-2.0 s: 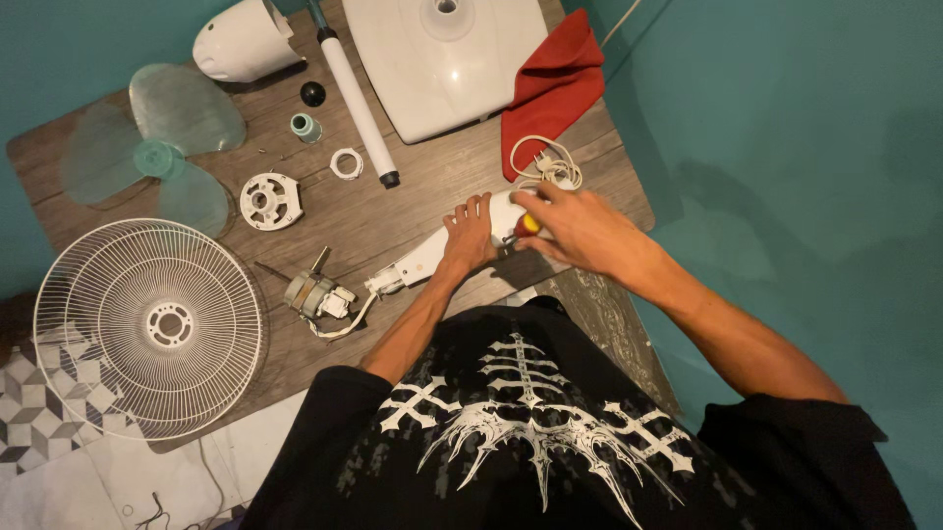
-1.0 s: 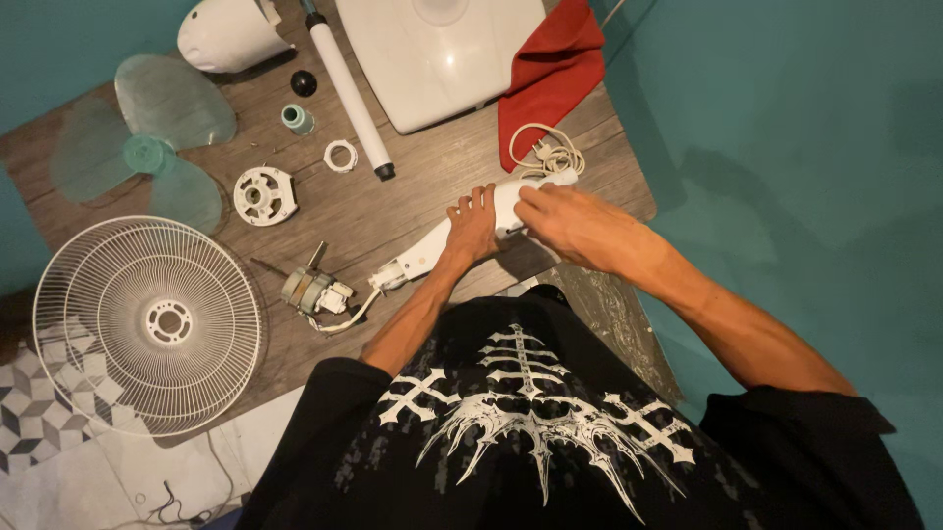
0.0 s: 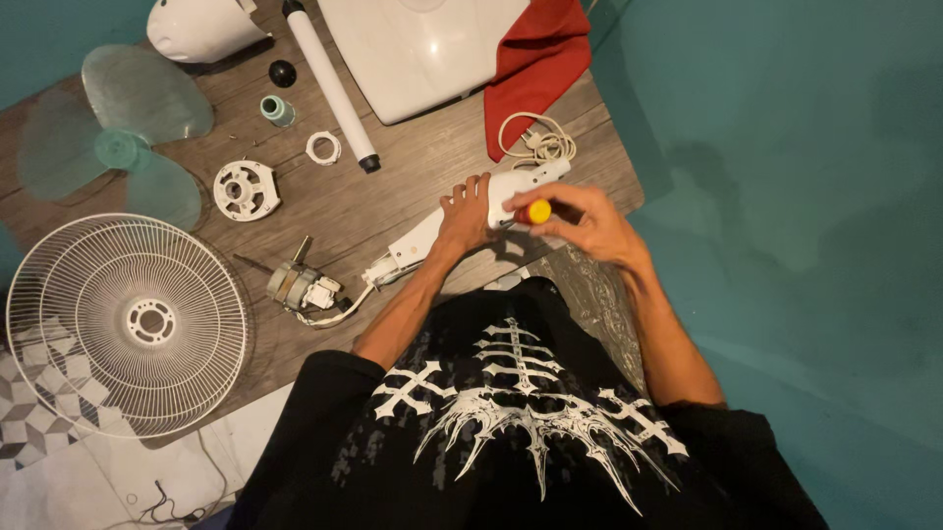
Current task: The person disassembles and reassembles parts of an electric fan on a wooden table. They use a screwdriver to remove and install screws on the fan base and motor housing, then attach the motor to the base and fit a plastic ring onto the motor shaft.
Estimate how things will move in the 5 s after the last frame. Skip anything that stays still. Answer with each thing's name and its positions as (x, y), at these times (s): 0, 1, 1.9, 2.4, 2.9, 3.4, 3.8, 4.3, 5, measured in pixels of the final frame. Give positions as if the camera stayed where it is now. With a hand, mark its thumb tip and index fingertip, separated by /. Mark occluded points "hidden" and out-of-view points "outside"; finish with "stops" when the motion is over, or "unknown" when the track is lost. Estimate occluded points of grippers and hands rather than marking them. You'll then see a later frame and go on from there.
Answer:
red screwdriver with yellow cap: (528, 215) (537, 202) (552, 206) (534, 213) (551, 208) (560, 212) (556, 201) (565, 200) (562, 193)
long white plastic housing cover: (464, 215) (467, 213) (471, 215) (470, 214) (473, 212) (484, 217) (484, 215) (484, 214) (489, 205)
white fan neck housing with wiring: (492, 225) (495, 224) (499, 224) (498, 228) (501, 226) (508, 233) (509, 231) (513, 232) (503, 234)
left hand: (497, 239)/(485, 173) (503, 240)/(490, 175) (506, 238)/(489, 173) (506, 238)/(494, 172) (510, 236)/(496, 170) (520, 242)/(506, 175) (521, 242)/(504, 174) (519, 239)/(505, 173) (528, 232)/(511, 163)
right hand: (531, 229)/(520, 200) (532, 185)/(537, 188) (534, 194)/(543, 190) (544, 187)/(554, 192) (537, 197)/(561, 186) (542, 209)/(558, 205) (562, 176)/(564, 167) (551, 190)/(576, 179) (561, 171)/(576, 178)

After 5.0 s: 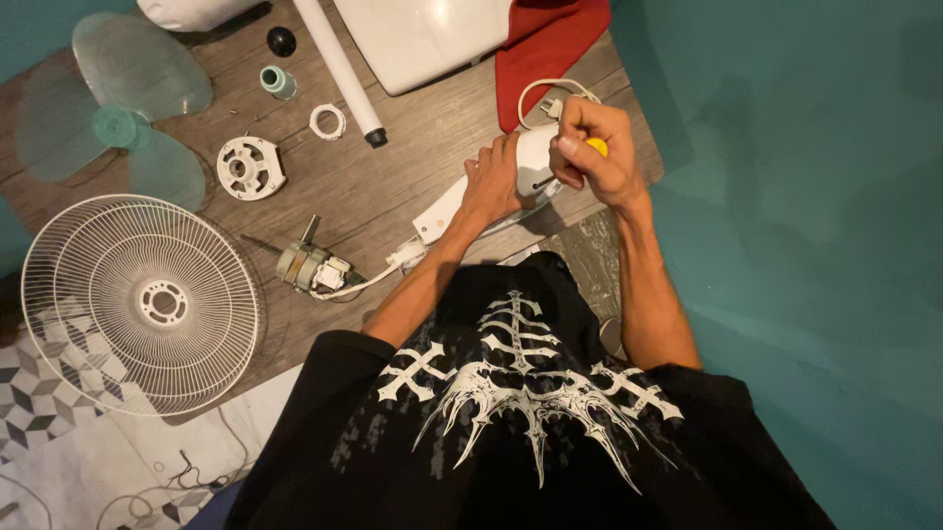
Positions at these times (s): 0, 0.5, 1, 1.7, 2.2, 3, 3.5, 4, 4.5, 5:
red screwdriver with yellow cap: (566, 166) (544, 154) (580, 132) (572, 147) (562, 131) (497, 164) (485, 169) (497, 179) stops
long white plastic housing cover: (494, 178) (474, 161) (472, 152) (448, 136) (448, 134) (447, 159) stops
white fan neck housing with wiring: (516, 211) (516, 211) (516, 211) (516, 211) (516, 211) (499, 213) (499, 217) (526, 223) (541, 209) (541, 209)
grey metal fan motor: (311, 266) (311, 266) (311, 266) (311, 266) (311, 266) (311, 266) (311, 266) (311, 266) (356, 281) (367, 271)
left hand: (533, 206)/(514, 134) (512, 187)/(496, 112) (503, 184)/(488, 112) (479, 164)/(461, 101) (447, 148)/(440, 123) (470, 253)/(450, 215) (461, 253)/(441, 220) (387, 287)/(376, 271) (389, 296)/(343, 265) (394, 281)/(353, 260)
right hand: (564, 142)/(582, 150) (535, 128)/(536, 121) (583, 98)/(577, 83) (619, 93)/(617, 87) (610, 95)/(620, 80) (521, 147)/(530, 135) (513, 164)/(516, 148) (441, 269)/(434, 262) (428, 309)/(426, 300) (431, 311)/(430, 301)

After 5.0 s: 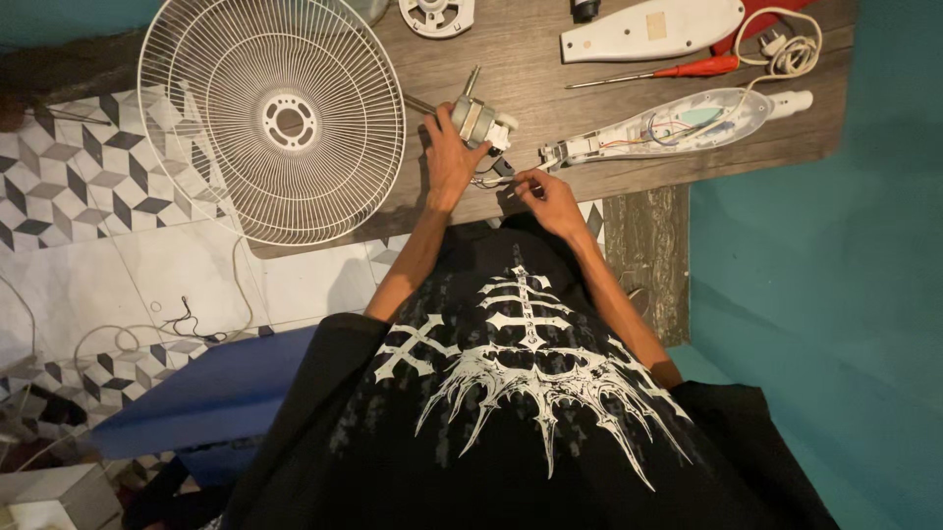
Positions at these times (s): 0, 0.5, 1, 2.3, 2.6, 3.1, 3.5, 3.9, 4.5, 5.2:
grey metal fan motor: (476, 122) (479, 109) (472, 103) (479, 94) (483, 90) (477, 85) (485, 91) (479, 95) (479, 94) (486, 97)
round white plastic motor plate: (436, 12) (436, 12) (436, 12) (436, 12) (436, 12) (436, 12) (436, 12) outside outside outside
left hand: (490, 145)/(453, 106) (500, 131)/(450, 98) (465, 137)/(435, 116) (449, 90)/(455, 85) (468, 88)/(469, 82) (468, 90)/(463, 64) (474, 93)/(465, 66) (422, 11)/outside (417, 12)/outside (483, 30)/outside
right hand: (520, 191)/(518, 180) (517, 194)/(516, 184) (525, 192)/(523, 180) (478, 126)/(498, 61) (469, 122)/(505, 57) (473, 117)/(491, 50) (473, 126)/(488, 57) (472, 128)/(485, 60) (472, 127)/(485, 63) (476, 126)/(489, 69)

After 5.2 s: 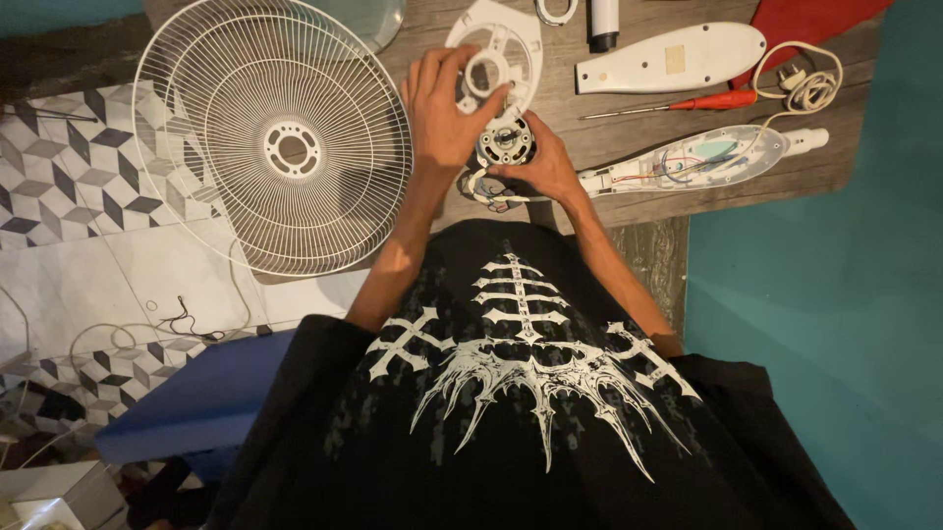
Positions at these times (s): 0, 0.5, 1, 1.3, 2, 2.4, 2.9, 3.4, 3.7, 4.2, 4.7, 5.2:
round white plastic motor plate: (492, 62) (507, 139) (498, 141) (500, 141) (499, 141) (494, 132) (497, 130) (493, 137) (490, 137) (496, 134) (507, 126) (500, 134)
left hand: (506, 89)/(476, 49) (528, 156)/(501, 121) (524, 161)/(493, 128) (527, 156)/(494, 125) (525, 170)/(497, 117) (517, 165)/(494, 110) (516, 168)/(495, 112) (508, 175)/(491, 120) (507, 177)/(489, 124) (512, 172)/(491, 117) (477, 168)/(476, 118) (500, 190)/(489, 130)
right hand: (493, 173)/(510, 113) (510, 157)/(519, 108) (503, 159)/(515, 116) (499, 165)/(515, 113) (503, 167)/(515, 118) (507, 172)/(514, 113) (512, 171)/(514, 119) (510, 177)/(512, 121) (512, 174)/(516, 120) (525, 135)/(514, 115) (536, 129)/(521, 113) (525, 139)/(527, 110)

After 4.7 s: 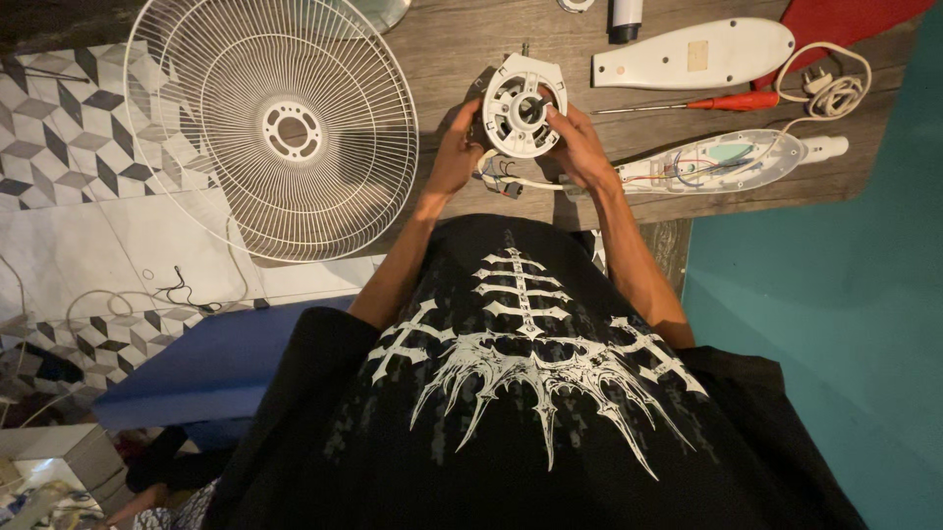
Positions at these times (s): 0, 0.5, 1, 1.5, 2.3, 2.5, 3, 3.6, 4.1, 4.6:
grey metal fan motor: (519, 116) (515, 126) (513, 135) (516, 133) (519, 130) (519, 129) (513, 135) (514, 129) (521, 137) (522, 137)
round white plastic motor plate: (525, 106) (518, 116) (513, 126) (516, 126) (519, 122) (518, 120) (512, 125) (513, 121) (520, 130) (521, 129)
small metal screw: hidden hidden hidden hidden hidden hidden hidden outside (549, 134) (540, 135)
left hand: (486, 148)/(487, 96) (509, 173)/(501, 109) (504, 153)/(498, 117) (505, 153)/(499, 113) (507, 151)/(499, 110) (507, 151)/(499, 106) (499, 153)/(490, 107) (501, 150)/(492, 107) (507, 155)/(499, 114) (508, 157)/(501, 115)
right hand: (550, 111)/(534, 93) (537, 121)/(541, 90) (533, 123)/(538, 85) (539, 121)/(550, 90) (547, 113)/(556, 91) (570, 75)/(571, 61) outside outside (554, 137)/(555, 129) (545, 139)/(543, 129)

